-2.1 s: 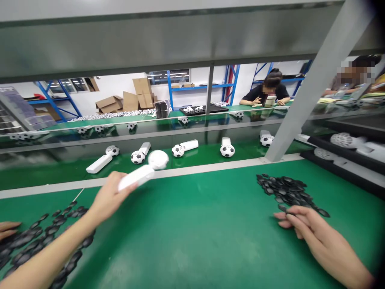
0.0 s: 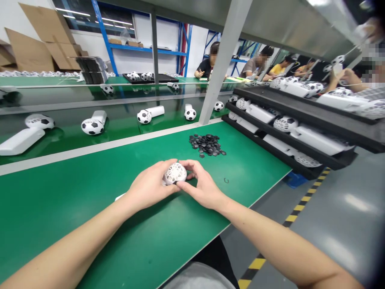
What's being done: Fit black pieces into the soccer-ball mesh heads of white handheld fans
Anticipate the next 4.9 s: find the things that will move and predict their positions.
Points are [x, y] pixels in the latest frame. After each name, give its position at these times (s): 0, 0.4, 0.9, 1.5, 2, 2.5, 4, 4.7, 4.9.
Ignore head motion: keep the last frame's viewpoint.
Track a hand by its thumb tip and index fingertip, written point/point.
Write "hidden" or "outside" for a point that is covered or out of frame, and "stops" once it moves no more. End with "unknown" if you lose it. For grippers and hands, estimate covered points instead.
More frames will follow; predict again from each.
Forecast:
white handheld fan with soccer-ball head: [155, 183] [154, 187] [150, 178] [153, 173] [154, 172] [155, 174] [171, 169] stops
small black plastic piece: [175, 182] [177, 184] [167, 185] [165, 183] [163, 184] [162, 188] hidden hidden hidden
small black plastic piece: hidden hidden [208, 164] [181, 182] [177, 187] [175, 189] [166, 189] stops
left hand: [179, 184]/[176, 161] [178, 186]/[178, 162] [160, 182]/[180, 165] [177, 193]/[176, 169] [182, 192]/[176, 170] [181, 196]/[179, 170] [182, 201]/[185, 174] [177, 201]/[185, 177] [177, 201]/[184, 178]
right hand: [179, 183]/[180, 166] [209, 153]/[209, 150] [210, 166]/[211, 166] [188, 181]/[179, 186] [176, 186]/[173, 165] [184, 173]/[181, 165] [195, 178]/[192, 172] [187, 183]/[184, 182] [188, 183]/[188, 181]

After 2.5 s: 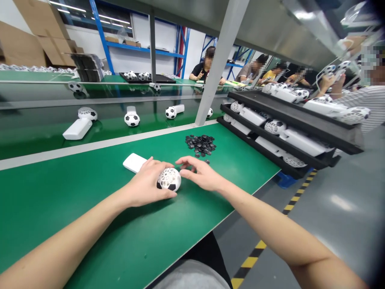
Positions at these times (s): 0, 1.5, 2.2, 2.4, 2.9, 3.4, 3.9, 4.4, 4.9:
white handheld fan with soccer-ball head: [153, 172] [168, 167] [168, 167] [168, 167] [168, 166] [168, 166] [166, 168] [163, 177] [165, 175]
small black plastic piece: [172, 187] [163, 187] [160, 187] [160, 187] [160, 186] hidden hidden hidden hidden
small black plastic piece: hidden hidden [182, 179] [184, 180] [174, 188] [173, 185] [160, 189] [139, 192] [141, 191]
small black plastic piece: hidden hidden hidden hidden hidden hidden hidden [163, 189] [154, 188]
left hand: [178, 193]/[176, 169] [178, 198]/[182, 172] [173, 198]/[182, 175] [174, 198]/[181, 176] [180, 199]/[181, 178] [176, 190]/[177, 172] [166, 192]/[170, 173] [146, 198]/[161, 178] [158, 192]/[161, 175]
right hand: [181, 171]/[178, 163] [191, 177]/[188, 171] [184, 181]/[181, 180] [185, 181]/[184, 179] [179, 186]/[173, 190] [170, 187]/[179, 176] [204, 164]/[201, 165] [170, 187]/[162, 194] [157, 188]/[156, 190]

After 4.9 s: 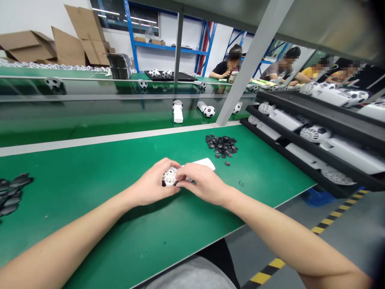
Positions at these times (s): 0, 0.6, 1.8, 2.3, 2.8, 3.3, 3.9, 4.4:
white handheld fan with soccer-ball head: [186, 172] [186, 170] [175, 168] [177, 164] [174, 166] [176, 157] [173, 159] [172, 162]
left hand: [179, 187]/[182, 171] [177, 186]/[181, 169] [157, 151]/[170, 162] [162, 155]/[166, 155] [157, 152]/[161, 155] [178, 175]/[179, 156] [181, 178]/[179, 160] [181, 178]/[178, 163]
right hand: [179, 183]/[178, 185] [178, 183]/[179, 184] [184, 183]/[186, 156] [186, 176]/[183, 157] [187, 181]/[185, 163] [186, 183]/[176, 167] [183, 190]/[173, 164] [183, 194]/[173, 165]

